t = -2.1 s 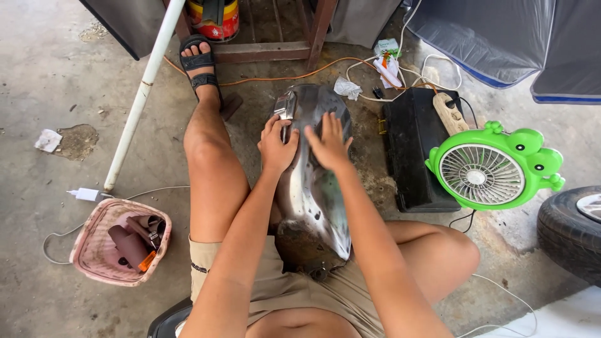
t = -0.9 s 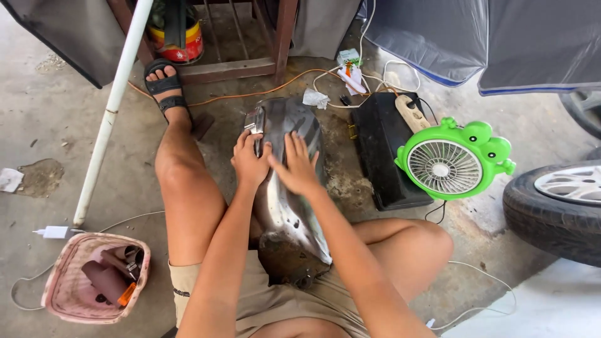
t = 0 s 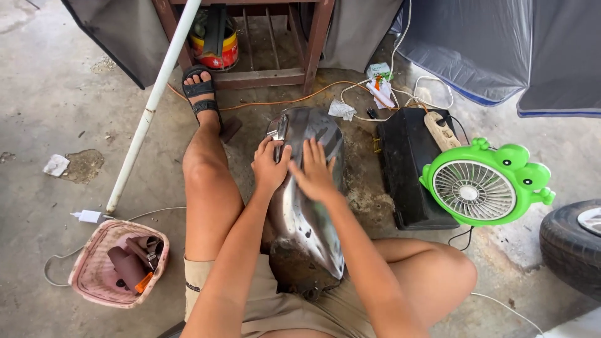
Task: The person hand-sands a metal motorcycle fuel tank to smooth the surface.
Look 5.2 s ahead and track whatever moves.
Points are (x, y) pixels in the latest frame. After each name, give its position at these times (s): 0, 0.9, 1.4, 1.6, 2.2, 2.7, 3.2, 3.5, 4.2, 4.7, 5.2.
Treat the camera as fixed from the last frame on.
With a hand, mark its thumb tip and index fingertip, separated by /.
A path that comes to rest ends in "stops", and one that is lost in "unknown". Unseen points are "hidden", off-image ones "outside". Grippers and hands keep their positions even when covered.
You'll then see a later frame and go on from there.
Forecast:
left hand: (288, 147)/(282, 145) (276, 149)/(264, 139) (281, 146)/(270, 138) (283, 149)/(272, 139) (282, 150)/(278, 137) (285, 152)/(279, 139) (285, 152)/(277, 137) stops
right hand: (289, 161)/(305, 142) (273, 166)/(287, 140) (275, 183)/(291, 158) (284, 154)/(300, 137) (282, 151)/(301, 137) (277, 175)/(295, 154) (274, 181)/(291, 158) (285, 141)/(302, 130) (291, 137)/(309, 128) (281, 168)/(298, 149) (280, 172)/(301, 151)

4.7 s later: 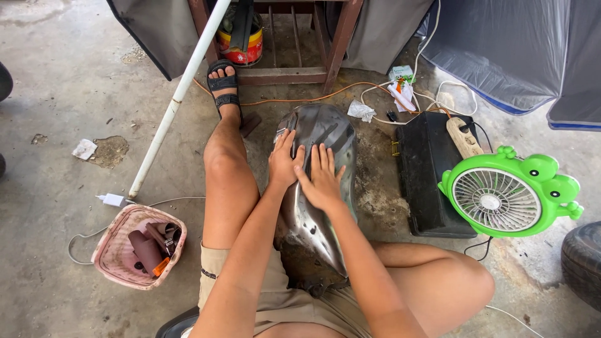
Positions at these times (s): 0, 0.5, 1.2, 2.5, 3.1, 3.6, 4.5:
right hand: (296, 165)/(314, 147) (295, 169)/(316, 150) (291, 179)/(310, 156) (292, 190)/(310, 167) (290, 191)/(310, 164) (298, 142)/(320, 130) (292, 174)/(311, 156)

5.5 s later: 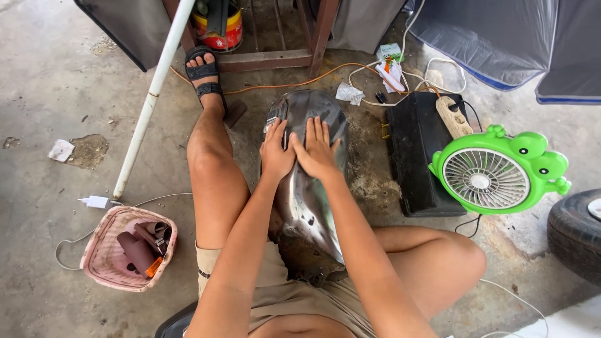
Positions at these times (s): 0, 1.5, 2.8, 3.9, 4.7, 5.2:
right hand: (291, 135)/(310, 121) (288, 169)/(303, 147) (284, 168)/(303, 146) (283, 176)/(309, 147) (291, 182)/(311, 152) (289, 173)/(308, 145)

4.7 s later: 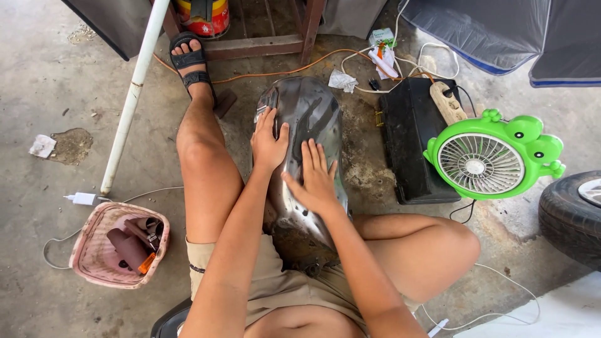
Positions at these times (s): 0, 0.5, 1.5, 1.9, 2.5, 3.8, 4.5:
right hand: (283, 174)/(304, 142) (281, 165)/(301, 135) (280, 129)/(298, 111) (276, 176)/(294, 145) (279, 149)/(298, 124) (266, 148)/(287, 125) (275, 155)/(294, 130)

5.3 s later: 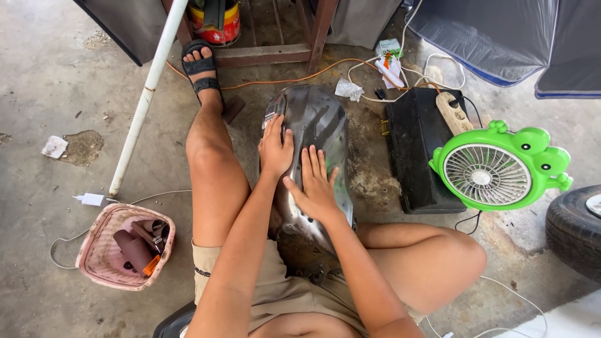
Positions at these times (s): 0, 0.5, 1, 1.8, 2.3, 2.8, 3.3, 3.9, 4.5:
right hand: (287, 178)/(305, 151) (293, 143)/(308, 119) (293, 151)/(304, 123) (288, 178)/(297, 149) (297, 124)/(313, 110) (310, 108)/(326, 102) (295, 163)/(306, 137) (289, 180)/(305, 152) (300, 132)/(317, 119)

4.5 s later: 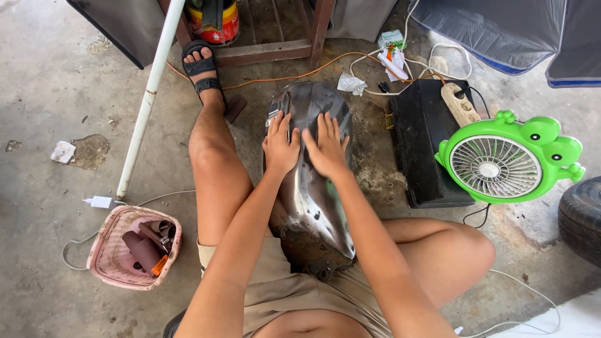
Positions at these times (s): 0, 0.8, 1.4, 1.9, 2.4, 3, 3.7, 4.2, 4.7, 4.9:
right hand: (303, 129)/(320, 115) (292, 181)/(308, 150) (291, 144)/(309, 122) (303, 112)/(318, 100) (300, 134)/(315, 117) (296, 130)/(312, 114) (302, 117)/(317, 103) (298, 160)/(307, 131) (298, 153)/(310, 127) (298, 172)/(308, 142)

